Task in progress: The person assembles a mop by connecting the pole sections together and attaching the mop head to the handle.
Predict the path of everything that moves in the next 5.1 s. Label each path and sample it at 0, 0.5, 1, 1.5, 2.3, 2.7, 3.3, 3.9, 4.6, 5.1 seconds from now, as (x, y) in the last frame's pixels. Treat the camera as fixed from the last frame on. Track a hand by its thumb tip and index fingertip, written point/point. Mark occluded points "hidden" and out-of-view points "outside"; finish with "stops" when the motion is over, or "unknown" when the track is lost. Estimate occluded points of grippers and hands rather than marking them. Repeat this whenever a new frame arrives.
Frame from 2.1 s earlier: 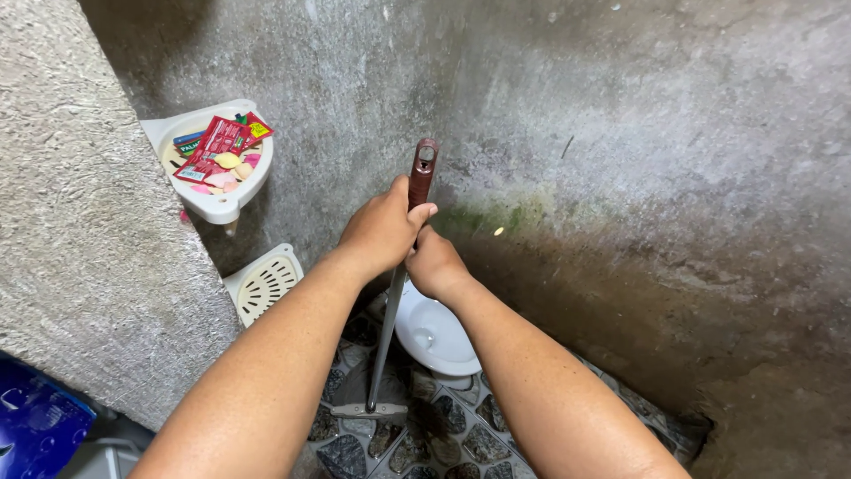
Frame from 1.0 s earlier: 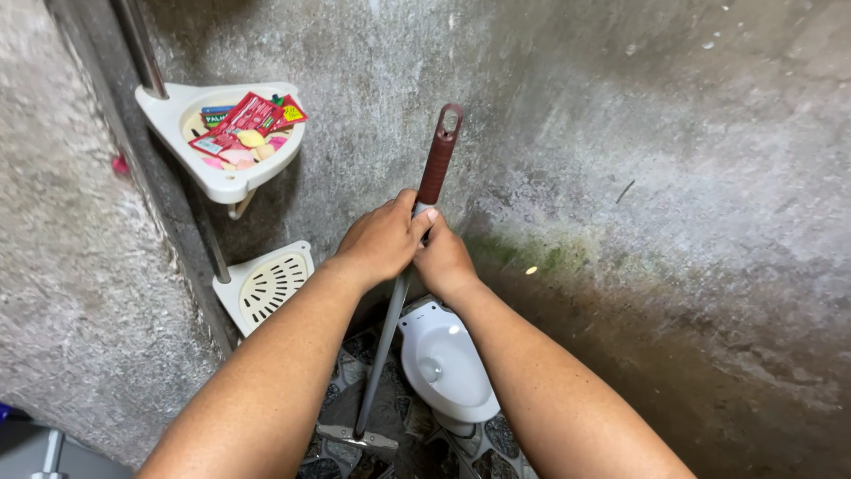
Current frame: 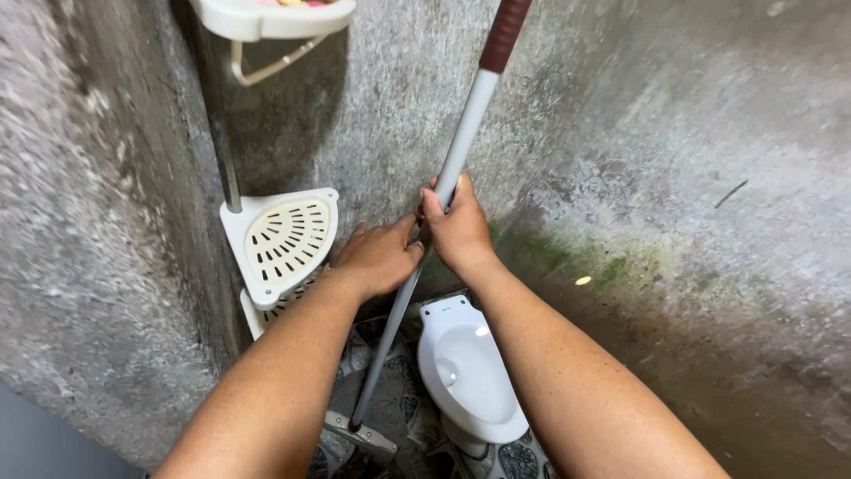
string mop with grey pole: (424, 247) (425, 238) (419, 248) (412, 261) (414, 268) (416, 265) (411, 275) (396, 284) (400, 273) (398, 271)
left hand: (418, 247)/(414, 224) (416, 242)/(412, 222) (414, 261)/(408, 249) (412, 276)/(406, 266) (416, 276)/(409, 267) (416, 273)/(410, 262) (413, 296)/(405, 282) (398, 327)/(385, 320) (396, 304)/(390, 300) (386, 308)/(387, 303)
right hand: (423, 194)/(436, 186) (421, 188)/(431, 183) (414, 209)/(425, 203) (409, 213)/(418, 207) (411, 219)/(419, 214) (411, 221)/(418, 217) (405, 231)/(412, 228) (383, 292)/(386, 280) (388, 274)/(404, 269) (388, 275)/(399, 269)

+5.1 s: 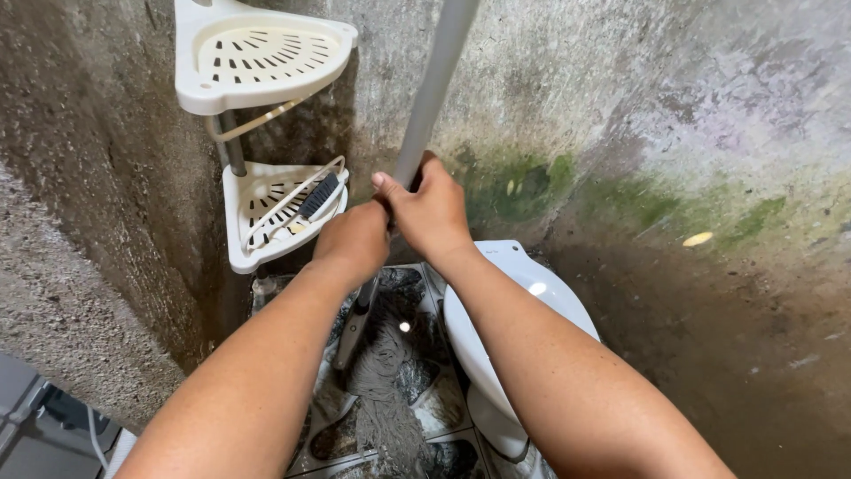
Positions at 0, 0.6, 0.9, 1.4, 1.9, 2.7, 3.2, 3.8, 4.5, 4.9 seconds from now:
string mop with grey pole: (402, 180) (383, 175) (369, 171) (362, 163) (345, 38) (347, 167) (343, 185) (333, 195) (346, 183) (353, 185)
left hand: (377, 234)/(381, 228) (366, 217)/(366, 213) (361, 210)/(359, 211) (354, 194)/(353, 191) (353, 166)/(340, 158) (354, 183)/(340, 158) (350, 211)/(332, 190) (340, 220)/(330, 203) (340, 199)/(343, 203) (354, 213)/(352, 217)
right hand: (379, 178)/(402, 174) (363, 169)/(390, 165) (353, 165)/(378, 147) (343, 164)/(368, 155) (364, 138)/(347, 136) (345, 154)/(349, 145) (339, 182)/(350, 169) (327, 194)/(340, 189) (329, 182)/(342, 170) (337, 190)/(351, 181)

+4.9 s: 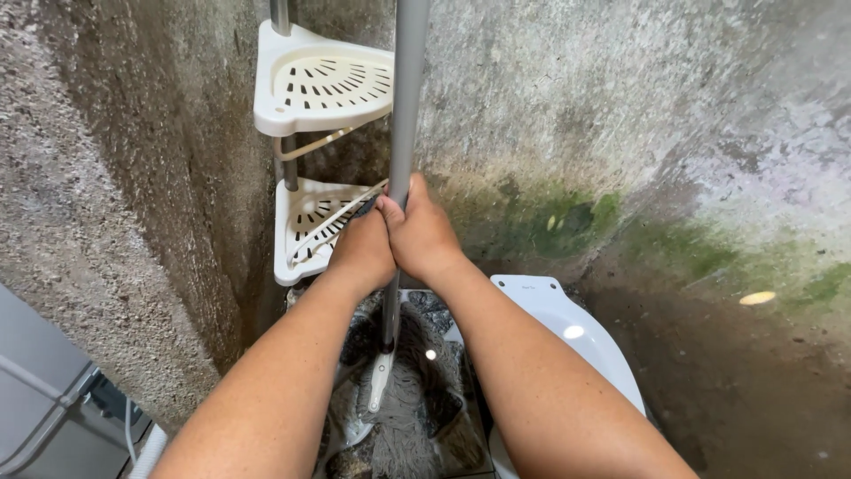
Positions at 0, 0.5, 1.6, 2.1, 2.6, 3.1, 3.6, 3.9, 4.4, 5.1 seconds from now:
string mop with grey pole: (398, 193) (398, 192) (401, 194) (399, 201) (389, 211) (385, 218) (388, 221) (389, 220) (392, 221) (399, 222)
left hand: (396, 222)/(392, 226) (398, 228)/(393, 232) (396, 235)/(395, 233) (395, 235)/(393, 238) (389, 245)/(387, 247) (384, 250)/(384, 254) (386, 251)/(385, 250) (389, 250)/(388, 251) (392, 243)/(389, 249) (395, 244)/(393, 253)
right hand: (382, 197)/(396, 189) (381, 197)/(395, 189) (384, 198)/(399, 188) (380, 208)/(396, 194) (371, 218)/(385, 207) (365, 227)/(379, 216) (369, 227)/(384, 217) (370, 229)/(384, 219) (373, 231)/(388, 221) (379, 231)/(396, 223)

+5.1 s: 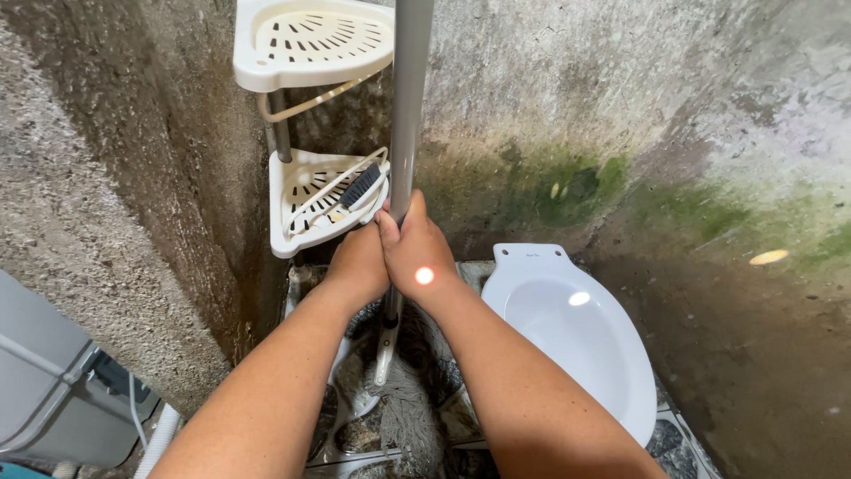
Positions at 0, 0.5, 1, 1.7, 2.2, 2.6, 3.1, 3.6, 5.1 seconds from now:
string mop with grey pole: (399, 204) (406, 202) (408, 205) (435, 199) (435, 199) (434, 196) (426, 198) (424, 204) (419, 210)
left hand: (396, 227)/(394, 235) (394, 234)/(395, 246) (394, 236)/(395, 242) (399, 254)/(392, 230) (402, 262)/(387, 227) (401, 265)/(385, 231) (398, 266)/(382, 235) (387, 259)/(374, 242) (357, 236)/(361, 233)
right hand: (378, 213)/(396, 205) (386, 215)/(401, 206) (389, 214)/(403, 208) (417, 208)/(429, 199) (415, 208)/(425, 208) (413, 206)/(424, 200) (407, 210)/(418, 203) (405, 216)/(419, 206) (400, 222)/(415, 211)

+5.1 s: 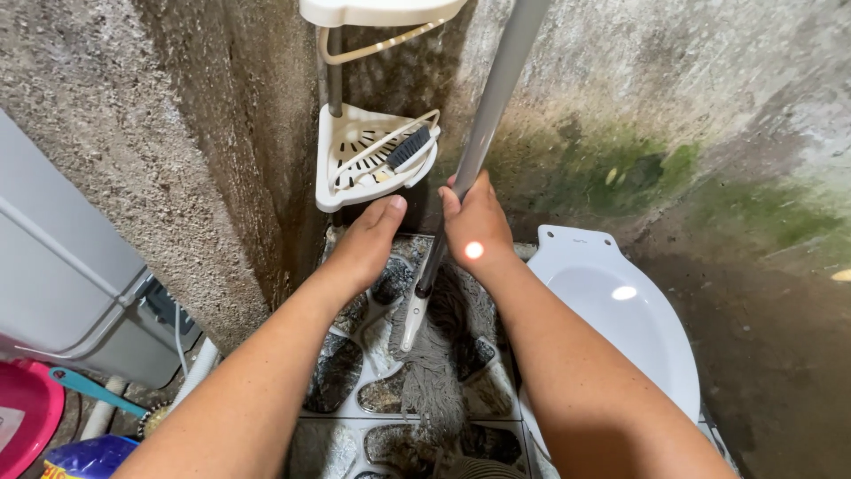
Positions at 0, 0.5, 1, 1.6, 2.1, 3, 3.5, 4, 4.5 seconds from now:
string mop with grey pole: (465, 180) (458, 175) (462, 168) (439, 160) (434, 158) (410, 160) (411, 164) (400, 169) (379, 166)
left hand: (398, 200)/(401, 200) (420, 222)/(403, 194) (403, 232)/(386, 187) (367, 222)/(351, 178) (355, 219)/(340, 173) (338, 235)/(334, 187) (321, 252)/(335, 187) (310, 252)/(328, 190) (296, 265)/(324, 200)
right hand: (444, 190)/(460, 180) (439, 189)/(456, 176) (441, 185)/(459, 170) (423, 183)/(441, 168) (418, 180)/(440, 169) (399, 187)/(421, 169) (397, 185)/(420, 170) (387, 191)/(409, 174) (368, 185)/(390, 171)

